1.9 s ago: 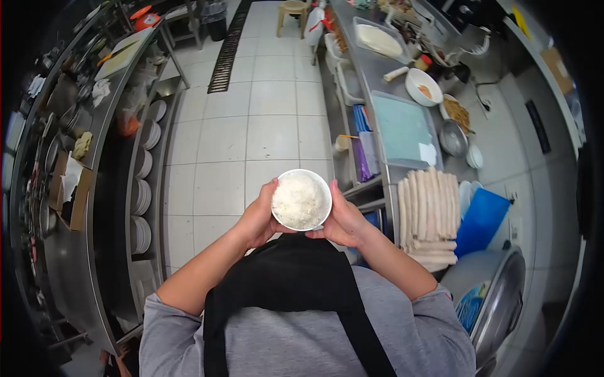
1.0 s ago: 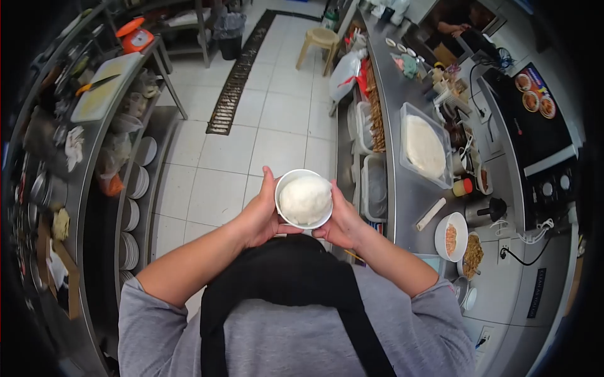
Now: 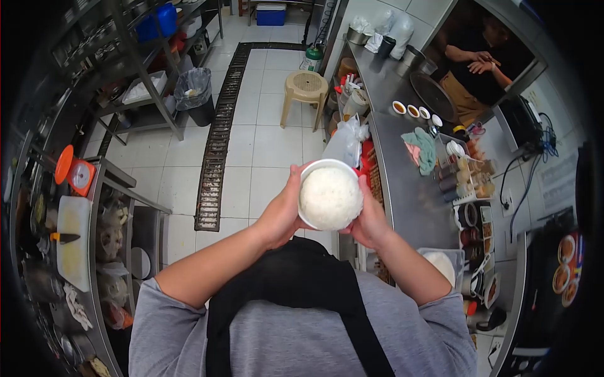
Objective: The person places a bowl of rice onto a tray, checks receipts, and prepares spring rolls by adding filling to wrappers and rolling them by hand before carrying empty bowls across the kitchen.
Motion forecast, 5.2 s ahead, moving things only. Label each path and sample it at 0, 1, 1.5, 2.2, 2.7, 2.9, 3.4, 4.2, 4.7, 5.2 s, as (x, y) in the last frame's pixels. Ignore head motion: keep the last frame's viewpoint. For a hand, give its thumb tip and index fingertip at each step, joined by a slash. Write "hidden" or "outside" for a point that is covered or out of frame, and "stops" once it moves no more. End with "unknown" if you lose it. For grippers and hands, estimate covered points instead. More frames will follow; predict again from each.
small white bowl of rice: (329, 194) (350, 59) (389, 52) (409, 63) (427, 76) (426, 78) (430, 75) stops
green cloth: (422, 149) (422, 149) (422, 149) (422, 149) (422, 149) (422, 149) (422, 149) (432, 154) (426, 142) (431, 125)
pink cloth: (412, 153) (412, 153) (412, 153) (412, 153) hidden hidden hidden (414, 137) (410, 141) (430, 124)
left hand: (292, 164)/(323, 173) (346, 47)/(354, 70) (375, 46)/(383, 56) (410, 55)/(410, 70) (430, 69)/(428, 81) (429, 72)/(428, 86) (407, 72)/(410, 77) (437, 140)/(434, 141) (409, 121)/(429, 124) (423, 113)/(448, 112)
right hand: (359, 175)/(326, 187) (369, 74)/(351, 72) (404, 66)/(396, 67) (416, 77)/(407, 73) (432, 86)/(426, 84) (431, 87)/(427, 88) (414, 117)/(422, 118) (444, 153)/(442, 151) (427, 152)/(431, 149) (434, 127)/(437, 128)

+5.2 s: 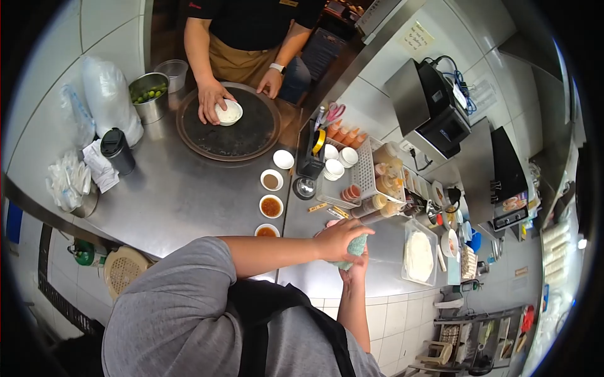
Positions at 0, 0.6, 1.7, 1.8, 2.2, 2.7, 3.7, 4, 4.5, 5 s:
green cloth: (355, 247) (359, 251) (323, 253) (320, 243) stops
pink cloth: (332, 224) (325, 229) (341, 244) (340, 237) stops
white paper receipt: hidden hidden (463, 98) (463, 98) (480, 108) (400, 285) (244, 242) (185, 226) (97, 150) (98, 156)
left hand: (355, 266)/(376, 230) (362, 252)/(369, 225) (345, 238)/(353, 223) (390, 216)/(396, 200) (482, 111)/(487, 88) (382, 294)/(396, 255) (237, 245)/(250, 241) (189, 213)/(184, 191) (98, 148)/(93, 145) (104, 158)/(95, 148)
right hand: (356, 240)/(354, 232) (364, 247)/(355, 234) (345, 282)/(363, 269) (345, 296)/(360, 287) (350, 325)/(359, 320) (397, 290)/(410, 276) (269, 233)/(274, 216) (232, 238)/(233, 215) (278, 241)/(277, 231) (282, 254)/(281, 245)

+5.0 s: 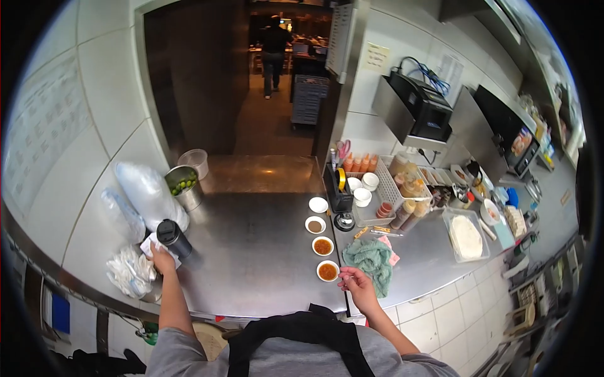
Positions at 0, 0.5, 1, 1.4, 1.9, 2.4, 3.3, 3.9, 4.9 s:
white paper receipt: (154, 246) (185, 263) hidden hidden hidden hidden hidden hidden hidden
rolled spring roll: (487, 229) (487, 229) (487, 229) (487, 229) (487, 229) (486, 228) (516, 214) stops
thin round spring roll wrapper: hidden hidden hidden hidden (480, 233) (487, 229) (485, 227) (500, 198) (525, 205)
left hand: (160, 247)/(149, 240) (227, 276)/(210, 265) (415, 292)/(422, 275) (476, 269)/(481, 262) (478, 249)/(479, 244) (482, 230)/(481, 227) (480, 210)/(476, 213) (493, 190)/(490, 189) (520, 209)/(520, 205)
right hand: (345, 276)/(341, 270) (392, 303)/(392, 295) outside outside (497, 280)/(496, 280) (486, 230)/(486, 226) (516, 214)/(516, 209) (511, 213)/(511, 206) (522, 210)/(523, 207)

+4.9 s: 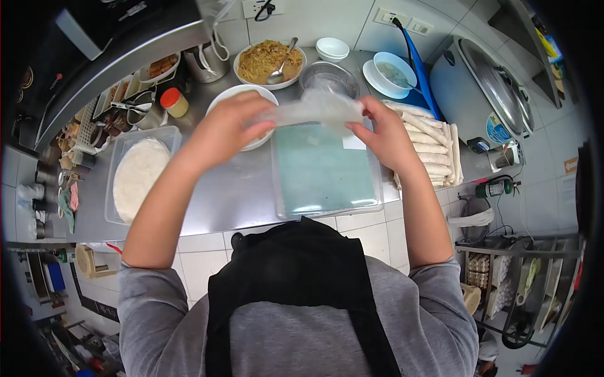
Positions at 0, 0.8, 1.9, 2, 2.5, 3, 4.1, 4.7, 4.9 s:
thin round spring roll wrapper: (319, 109) (319, 167) stops
portion of meat filling: hidden hidden hidden hidden hidden (223, 117) (309, 176) (322, 181) (321, 180)
left hand: (270, 125)/(273, 109) (345, 196)/(351, 169) (285, 190)/(283, 166) (286, 190)/(283, 165) (285, 190)/(282, 167) (212, 120)/(202, 107) (279, 158)/(278, 147) (321, 185)/(323, 170) (316, 194)/(318, 172)
right hand: (351, 126)/(355, 114) (315, 105)/(318, 96) (297, 163)/(301, 140) (327, 151)/(337, 130) (338, 163)/(351, 141) (233, 111)/(233, 100) (317, 173)/(315, 166) (325, 187)/(325, 174) (328, 190)/(324, 176)

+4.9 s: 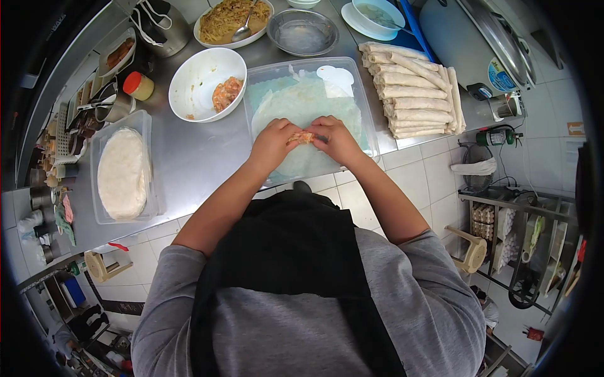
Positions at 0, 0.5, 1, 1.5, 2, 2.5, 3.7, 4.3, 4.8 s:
portion of meat filling: (302, 138) (291, 139) (278, 141) (255, 144) (255, 144) (296, 140) (317, 143) (302, 141) (291, 141)
left hand: (301, 152)/(300, 128) (285, 140)/(285, 129) (276, 150)/(279, 131) (254, 165)/(250, 138) (206, 193)/(199, 180) (294, 151)/(298, 129) (311, 151)/(314, 133) (298, 146)/(300, 132) (284, 150)/(285, 127)
right hand: (314, 147)/(308, 132) (299, 151)/(295, 136) (292, 152)/(285, 132) (227, 135)/(217, 92) (216, 125)/(219, 109) (324, 135)/(322, 127) (324, 152)/(322, 136) (310, 148)/(307, 136) (304, 154)/(297, 135)

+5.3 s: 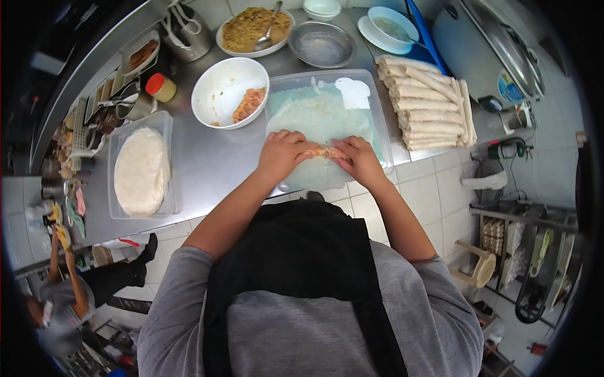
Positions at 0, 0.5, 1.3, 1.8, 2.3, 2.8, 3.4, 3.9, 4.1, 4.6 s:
portion of meat filling: (319, 152) (307, 152) (286, 154) (315, 147) (317, 150) (321, 149) (319, 151) (309, 150) (312, 150) hidden
left hand: (311, 158)/(318, 140) (245, 183)/(239, 168) (204, 205)/(199, 194) (336, 155)/(341, 143) (344, 165)/(345, 150) (333, 165)/(334, 151) (317, 165)/(312, 153) (292, 163)/(288, 149) (288, 161)/(286, 138) (215, 228)/(203, 212)
right hand: (337, 159)/(335, 145) (251, 154)/(246, 106) (224, 124)/(244, 117) (354, 152)/(353, 144) (350, 165)/(351, 150) (347, 166)/(343, 145) (338, 163)/(331, 148) (337, 164)/(335, 150) (341, 164)/(340, 151) (243, 149)/(235, 118)

